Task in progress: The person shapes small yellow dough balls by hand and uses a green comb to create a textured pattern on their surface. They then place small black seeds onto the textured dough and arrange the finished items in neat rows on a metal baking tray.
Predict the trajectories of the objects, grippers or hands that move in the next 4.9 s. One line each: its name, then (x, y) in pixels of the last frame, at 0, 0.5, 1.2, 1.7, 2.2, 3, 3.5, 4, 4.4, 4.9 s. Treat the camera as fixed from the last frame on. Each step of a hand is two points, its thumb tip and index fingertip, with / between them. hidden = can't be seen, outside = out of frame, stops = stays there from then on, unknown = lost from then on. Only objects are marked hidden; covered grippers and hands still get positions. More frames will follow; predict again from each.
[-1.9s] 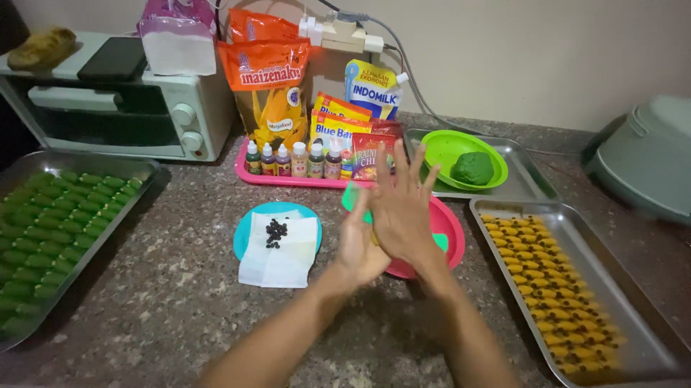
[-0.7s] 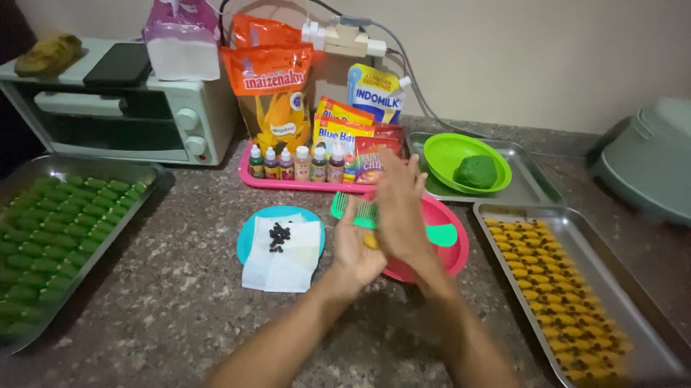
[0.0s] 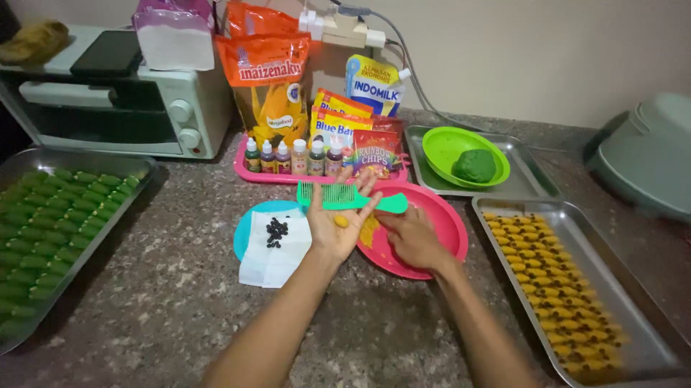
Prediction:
green plastic comb: (352, 199) (352, 200) (350, 196) (370, 207) (361, 208) (416, 234) (370, 213) (408, 225) (359, 205) (359, 206)
small yellow dough piece: (341, 221) (340, 220) (339, 220) (370, 233) hidden hidden (373, 243) (362, 237) (353, 232) (349, 227)
left hand: (314, 179)/(350, 168) (315, 181)/(350, 170) (312, 175)/(344, 165) (355, 181)/(388, 180) (352, 188)/(397, 174) (346, 195)/(389, 187) (346, 192)/(392, 183) (345, 179)/(380, 164) (324, 183)/(366, 178) (320, 181)/(362, 173)
right hand: (389, 237)/(376, 220) (399, 245)/(380, 238) (370, 244)/(343, 223) (378, 200)/(358, 167) (364, 185)/(359, 140) (375, 189)/(374, 156) (371, 174)/(379, 143) (372, 179)/(362, 151) (352, 241)/(343, 220) (346, 233)/(342, 221)

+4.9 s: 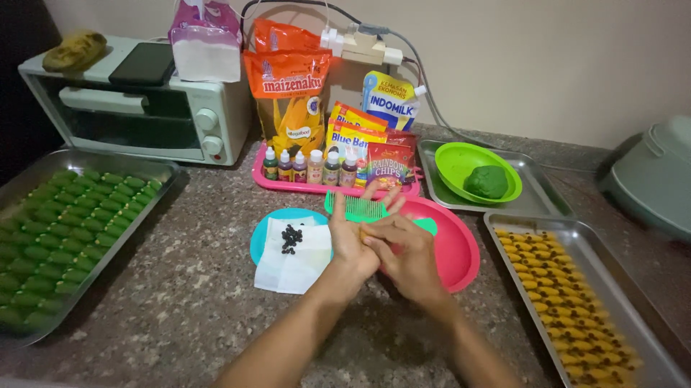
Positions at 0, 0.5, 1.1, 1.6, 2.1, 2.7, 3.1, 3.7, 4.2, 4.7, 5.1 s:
green plastic comb: (374, 214) (378, 217) (377, 214) (437, 246) (446, 250) (426, 239) (375, 217) (410, 251) (417, 257) (394, 232) (405, 231)
small yellow dough piece: (364, 234) (395, 258) hidden hidden hidden hidden (377, 246) (412, 249) (400, 234) (389, 221) (390, 226)
left hand: (337, 188)/(378, 183) (385, 200)/(417, 196) (365, 187)/(406, 178) (355, 187)/(397, 182) (369, 195)/(401, 176) (357, 192)/(403, 185) (356, 198)/(397, 188) (396, 218)/(439, 215) (403, 220)/(442, 222) (375, 200)/(404, 206) (373, 203)/(401, 201)
right hand: (362, 240)/(358, 228) (396, 195)/(382, 165) (389, 201)/(389, 162) (376, 198)/(379, 164) (365, 207)/(369, 169) (389, 192)/(392, 160) (404, 207)/(389, 165) (425, 179)/(419, 153) (423, 185)/(416, 159) (393, 228)/(395, 200) (388, 235)/(385, 221)

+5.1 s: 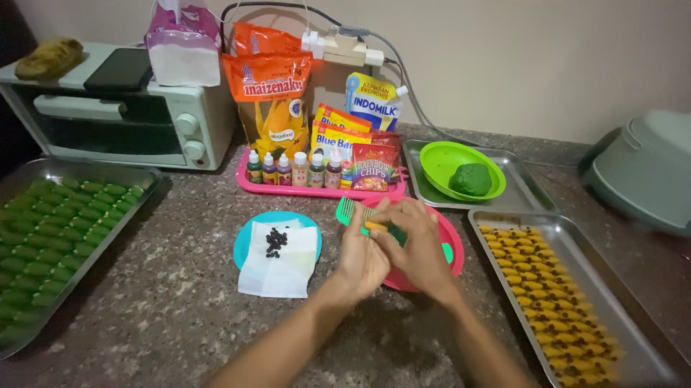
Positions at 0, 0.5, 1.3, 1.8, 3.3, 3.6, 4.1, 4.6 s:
green plastic comb: (391, 231) (394, 249) (389, 238) (390, 239) (259, 202) (257, 202) (291, 213) (292, 219)
small yellow dough piece: (375, 226) (378, 225) (383, 222) (386, 227) (239, 197) (238, 197) (279, 203) (283, 207)
left hand: (358, 204)/(386, 201) (388, 218)/(427, 222) (368, 208)/(397, 212) (373, 213)/(402, 217) (216, 190)/(247, 175) (217, 191)/(248, 176) (258, 192)/(294, 181) (266, 194)/(303, 184)
right hand: (372, 235)/(369, 222) (401, 190)/(392, 182) (390, 236)/(391, 219) (387, 241)/(392, 216) (287, 239)/(277, 236) (290, 238)/(285, 235) (292, 204)/(292, 198) (295, 208)/(295, 204)

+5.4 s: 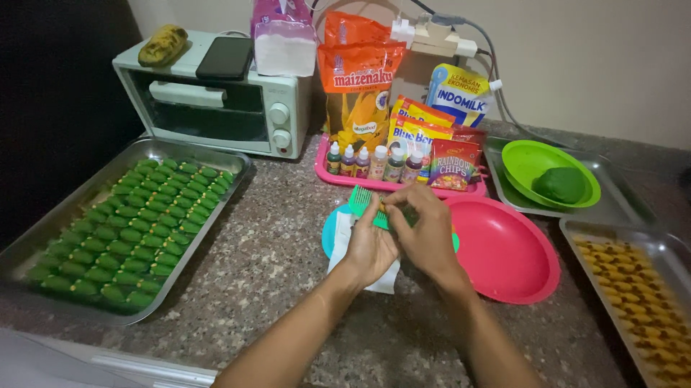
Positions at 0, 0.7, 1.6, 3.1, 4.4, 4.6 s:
green plastic comb: (382, 219) (341, 189) (364, 202) (396, 218) stops
small yellow dough piece: (382, 207) (323, 181) (356, 192) (383, 206) (383, 204) (391, 204)
left hand: (375, 193)/(405, 200) (305, 173)/(334, 161) (339, 179)/(368, 172) (364, 187)/(395, 196) (361, 185)/(395, 191) (368, 185)/(402, 191)
right hand: (388, 208)/(386, 203) (378, 233)/(373, 226) (367, 214)/(367, 210) (379, 212)/(382, 196) (383, 216)/(383, 197) (393, 213)/(394, 199)

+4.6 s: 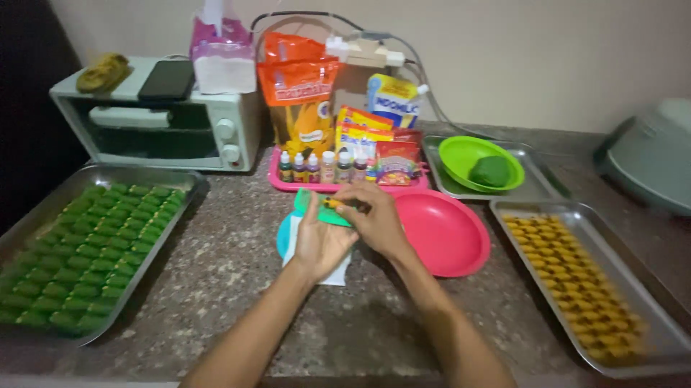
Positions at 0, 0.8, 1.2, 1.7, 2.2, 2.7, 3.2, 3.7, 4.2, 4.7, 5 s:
green plastic comb: (339, 218) (538, 295) (534, 301) (531, 298) (538, 298) (537, 299) (532, 300) (536, 297) (484, 227) (378, 198) (375, 196)
small yellow dough piece: (334, 203) (669, 286) (678, 343) (671, 345) (666, 341) (661, 343) (665, 341) (665, 341) hidden hidden hidden
left hand: (313, 188)/(344, 190) (509, 254)/(547, 266) (505, 257)/(543, 272) (502, 256)/(540, 273) (509, 256)/(548, 271) (508, 257)/(548, 272) (505, 256)/(544, 273) (510, 255)/(546, 270) (451, 201)/(488, 197) (346, 185)/(374, 171) (353, 184)/(374, 170)
right hand: (337, 210)/(336, 198) (643, 288)/(639, 282) (680, 351)/(671, 343) outside/(674, 338) (675, 348)/(674, 332) (670, 347)/(674, 333) (673, 347)/(673, 332) outside (626, 257)/(618, 263) (420, 238)/(410, 221) (407, 237)/(393, 215)

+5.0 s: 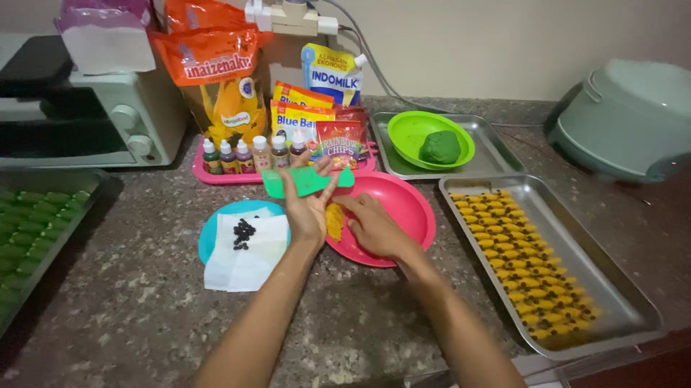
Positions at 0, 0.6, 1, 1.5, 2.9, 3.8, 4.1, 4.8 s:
green plastic comb: (308, 181) (309, 180) (307, 180) (305, 181) (320, 180) (321, 181) (319, 180) (326, 182)
small yellow dough piece: hidden hidden hidden (352, 235) (313, 203) stops
left hand: (280, 170)/(306, 152) (287, 169)/(311, 153) (286, 169)/(309, 152) (279, 169)/(304, 151) (289, 167)/(314, 153) (297, 166)/(321, 155) stops
right hand: (349, 223)/(333, 200) (349, 224)/(334, 213) (359, 236)/(343, 229) (366, 234)/(353, 232) (363, 231)/(342, 200) (367, 239)/(349, 233) (369, 243)/(348, 242) (340, 234)/(313, 207)

